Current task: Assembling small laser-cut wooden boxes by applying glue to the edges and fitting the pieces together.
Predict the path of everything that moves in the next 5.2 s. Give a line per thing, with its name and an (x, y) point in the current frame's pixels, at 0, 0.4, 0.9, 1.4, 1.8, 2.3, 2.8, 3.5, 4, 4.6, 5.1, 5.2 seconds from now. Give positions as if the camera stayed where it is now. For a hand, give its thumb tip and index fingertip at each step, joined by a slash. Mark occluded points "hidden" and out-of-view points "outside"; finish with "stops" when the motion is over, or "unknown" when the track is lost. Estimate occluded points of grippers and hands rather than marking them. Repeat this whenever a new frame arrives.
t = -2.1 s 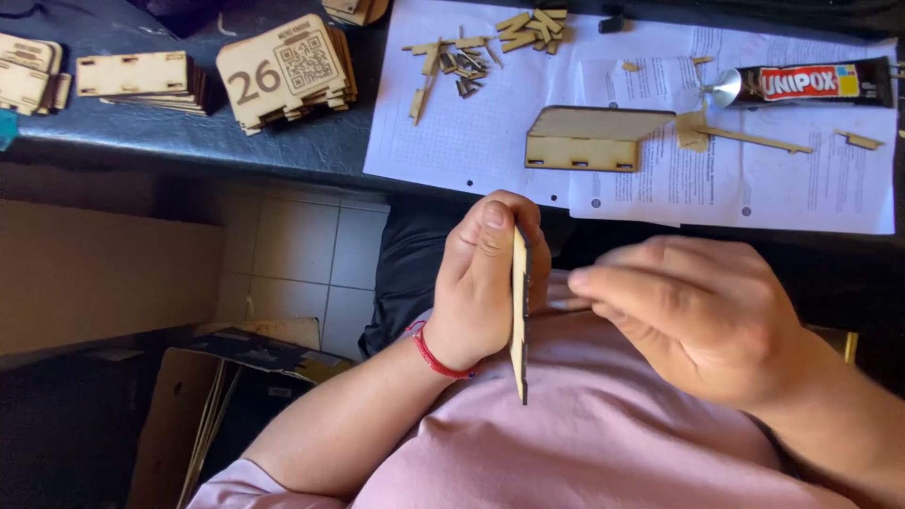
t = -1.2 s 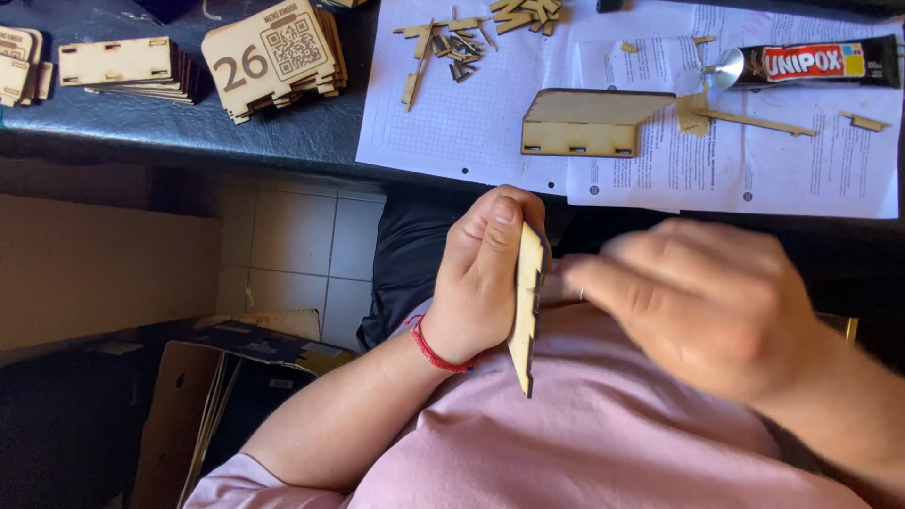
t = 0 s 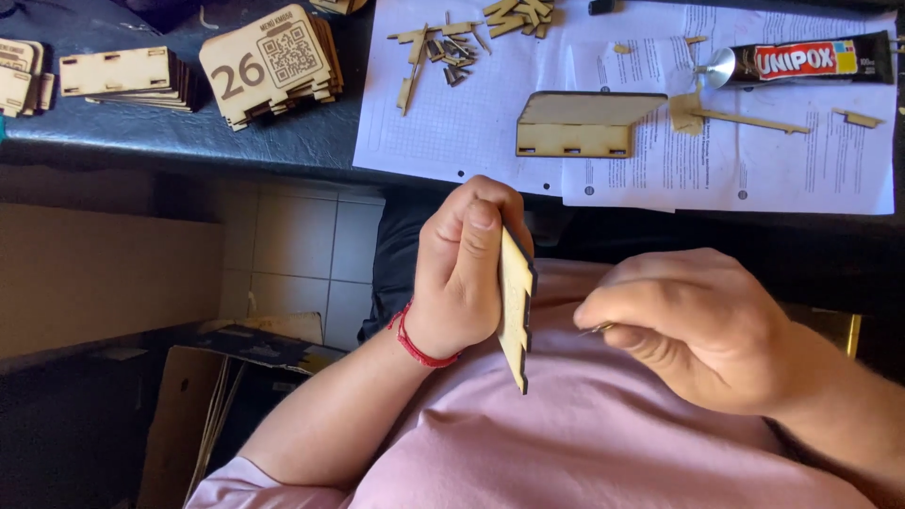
tabbed plywood panel engraved 656: (515, 305) (520, 307) (520, 303) (525, 307) (522, 316) (531, 313) (531, 308) (465, 242) (527, 239) (581, 288) (494, 217) (477, 226)
yellow utility knife: (597, 328) (550, 321) (543, 323) (546, 320) (550, 279) (562, 269) (571, 253) (773, 167) (849, 143) stops
left hand: (484, 207)/(520, 234) (492, 210)/(527, 239) (491, 205)/(523, 234) (496, 208)/(531, 239) (523, 206)/(554, 255) (537, 208)/(568, 265) (531, 207)/(564, 255) (433, 203)/(418, 215) (505, 225)/(494, 208) (583, 286)/(594, 220) (490, 232)/(461, 115) (474, 243)/(457, 135)
right hand: (616, 336)/(583, 312) (568, 325)/(540, 310) (571, 299)/(554, 282) (570, 299)/(552, 281) (576, 262)/(559, 251) (577, 259)/(570, 242) (593, 240)/(586, 229) (730, 177)/(730, 163) (580, 256)/(559, 162) (643, 283)/(611, 270) (763, 104)/(773, 103) (735, 151)/(752, 128)

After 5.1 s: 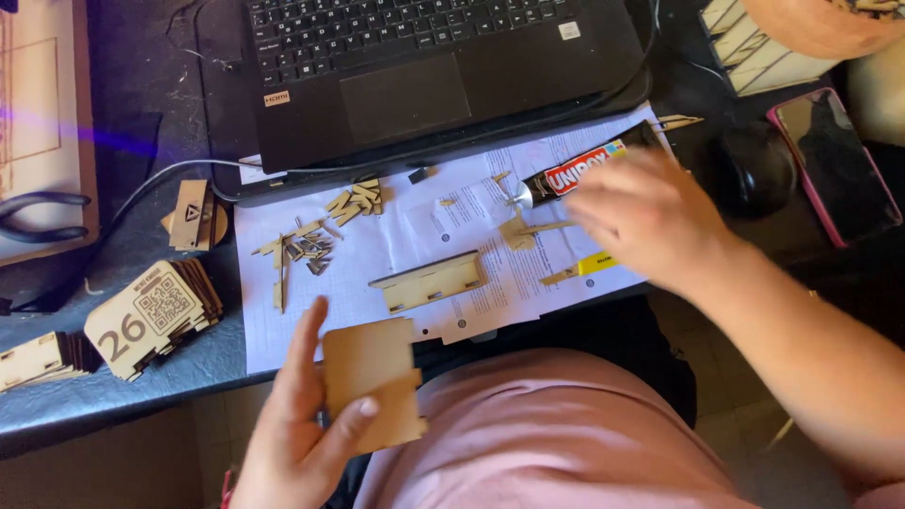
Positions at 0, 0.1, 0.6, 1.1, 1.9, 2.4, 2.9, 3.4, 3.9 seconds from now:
tabbed plywood panel engraved 656: (372, 385) (366, 391) (370, 391) (364, 391) (368, 397) (373, 401) (407, 392) (429, 391) (441, 409)
thin wooden glue applicator stick: (552, 225) (552, 225) (553, 221) (556, 227) (529, 222) (529, 228) (549, 194) (508, 363) (505, 391)
left hand: (370, 402)/(319, 305) (368, 408)/(327, 315) (371, 413)/(342, 323) (366, 415)/(340, 331) (373, 421)/(344, 338) (377, 422)/(346, 343) (401, 410)/(351, 328) (421, 400)/(389, 323) (440, 420)/(399, 341)
right hand: (567, 209)/(571, 210) (570, 243)/(573, 222) (586, 220)/(580, 223) (568, 238)/(579, 234) (551, 234)/(556, 227) (555, 226)/(553, 231) (576, 202)/(579, 206) (558, 343)/(539, 338) (560, 360)/(536, 365)

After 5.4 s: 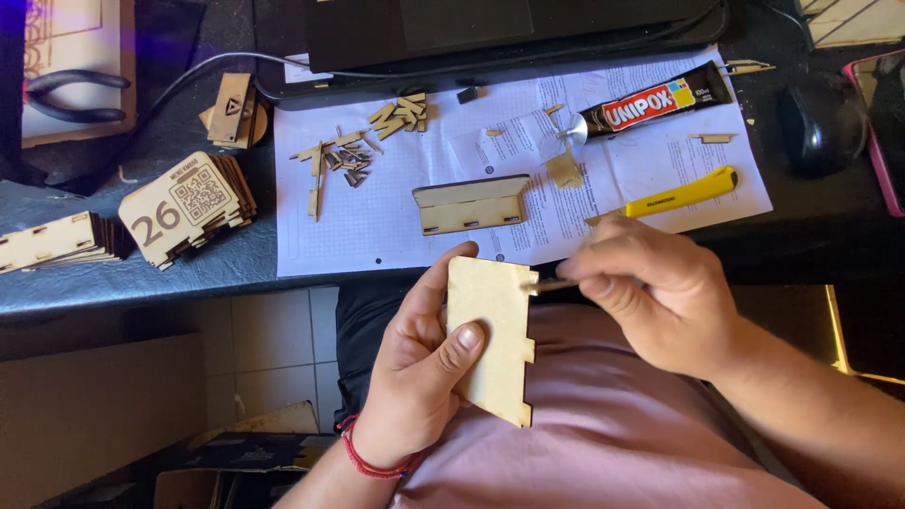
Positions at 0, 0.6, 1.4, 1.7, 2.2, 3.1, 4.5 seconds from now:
tabbed plywood panel engraved 656: (489, 338) (476, 313) (471, 308) (475, 311) (475, 307) (471, 297) (463, 287)
thin wooden glue applicator stick: (560, 284) (547, 317) (561, 306) (555, 301) (575, 307) (580, 317) (557, 324)
left hand: (477, 333)/(469, 250) (469, 316)/(437, 241) (468, 319)/(428, 247) (472, 319)/(432, 248) (473, 317)/(434, 249) (464, 297)/(435, 230) (459, 289)/(424, 225)
right hand: (585, 280)/(567, 274) (576, 316)/(568, 306) (614, 289)/(585, 292) (594, 287)/(573, 285) (604, 299)/(592, 288) (617, 297)/(596, 305) (595, 302)/(584, 316)

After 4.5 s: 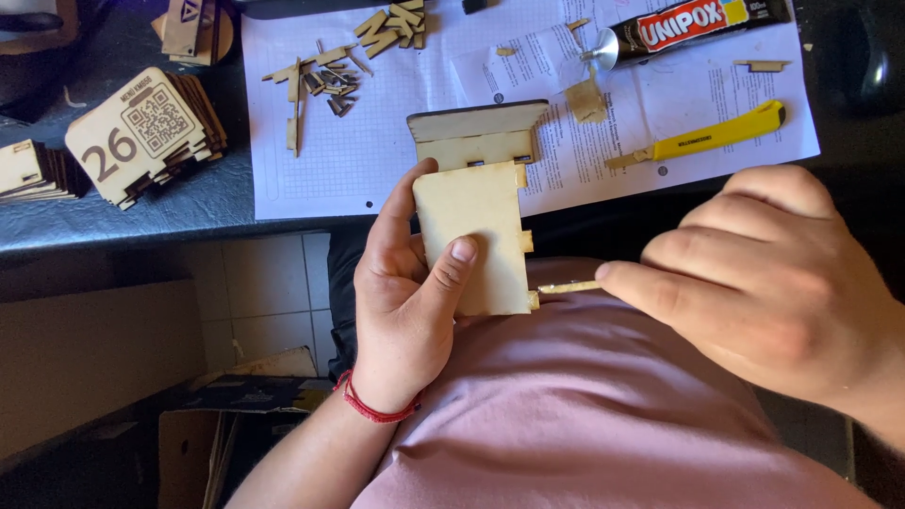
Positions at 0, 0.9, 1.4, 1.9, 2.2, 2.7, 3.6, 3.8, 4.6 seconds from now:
tabbed plywood panel engraved 656: (471, 240) (472, 239) (475, 284) (508, 317) (517, 243) (469, 248) (473, 280) (477, 284) (486, 291)
thin wooden glue applicator stick: (580, 286) (576, 317) (563, 296) (548, 321) (562, 242) (624, 250) (569, 251) (571, 251) (598, 271)
left hand: (467, 243)/(426, 167) (464, 242)/(430, 171) (480, 219)/(511, 252) (527, 273)/(543, 284) (505, 345)/(501, 261) (437, 259)/(456, 224) (443, 275)/(459, 241) (449, 282)/(467, 255) (465, 288)/(485, 265)
right hand: (627, 262)/(612, 277) (620, 288)/(605, 306) (603, 295)/(586, 277) (581, 298)/(542, 304) (599, 245)/(571, 239) (650, 213)/(656, 216) (608, 224)/(599, 222) (612, 213)/(610, 222) (642, 247)/(635, 243)

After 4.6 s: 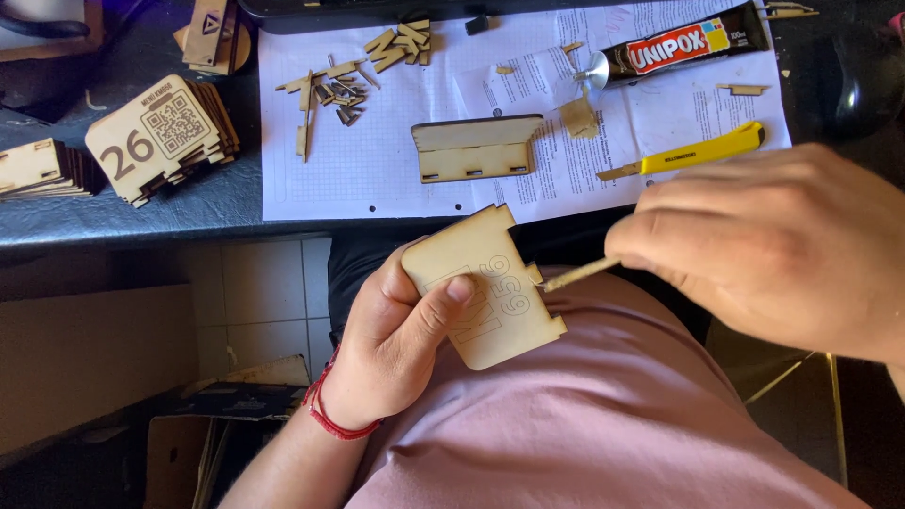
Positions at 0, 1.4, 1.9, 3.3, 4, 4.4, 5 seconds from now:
tabbed plywood panel engraved 656: (481, 288) (486, 291) (479, 285) (490, 285) (493, 290) (495, 292) (499, 294)
thin wooden glue applicator stick: (585, 270) (598, 315) (589, 311) (588, 257) (563, 207) (570, 185) (579, 210)
left hand: (461, 284)/(480, 265) (465, 281)/(488, 253) (461, 276)/(480, 244) (470, 277)/(493, 255) (472, 279)/(499, 262) (477, 284)/(505, 259) (480, 286)/(502, 262)
right hand: (625, 247)/(619, 244) (623, 299)/(602, 293) (615, 284)/(608, 284) (623, 229)/(624, 236) (590, 179)/(604, 182) (595, 141)/(612, 165) (599, 188)/(617, 187)

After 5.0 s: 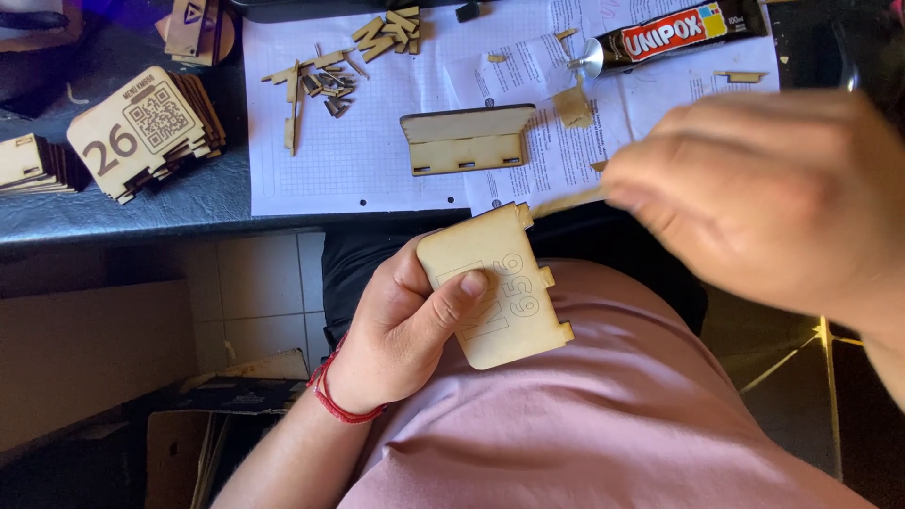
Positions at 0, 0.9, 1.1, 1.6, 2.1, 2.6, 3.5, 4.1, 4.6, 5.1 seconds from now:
tabbed plywood panel engraved 656: (492, 287) (494, 328) (495, 336) (484, 320) (482, 294) (493, 294) (482, 269) stops
thin wooden glue applicator stick: (573, 201) (542, 272) (552, 310) (528, 324) (532, 291) (552, 305) (529, 302) (536, 307) (540, 323) (546, 327)
left hand: (472, 279)/(495, 255) (469, 302)/(490, 336) (475, 305)/(495, 320) (477, 281)/(485, 305) (480, 252)/(486, 286) (483, 249)/(495, 283) (463, 229)/(477, 265) (468, 230)/(487, 261) (470, 225)/(487, 257) (465, 229)/(499, 244)
right hand: (593, 178)/(612, 177) (576, 261)/(575, 249) (589, 292)/(587, 288) (572, 311)/(565, 306) (582, 272)/(572, 278) (603, 288)/(592, 298) (571, 293)/(563, 295) (568, 305)/(578, 312) (573, 316)/(580, 312) (590, 311)/(581, 314)

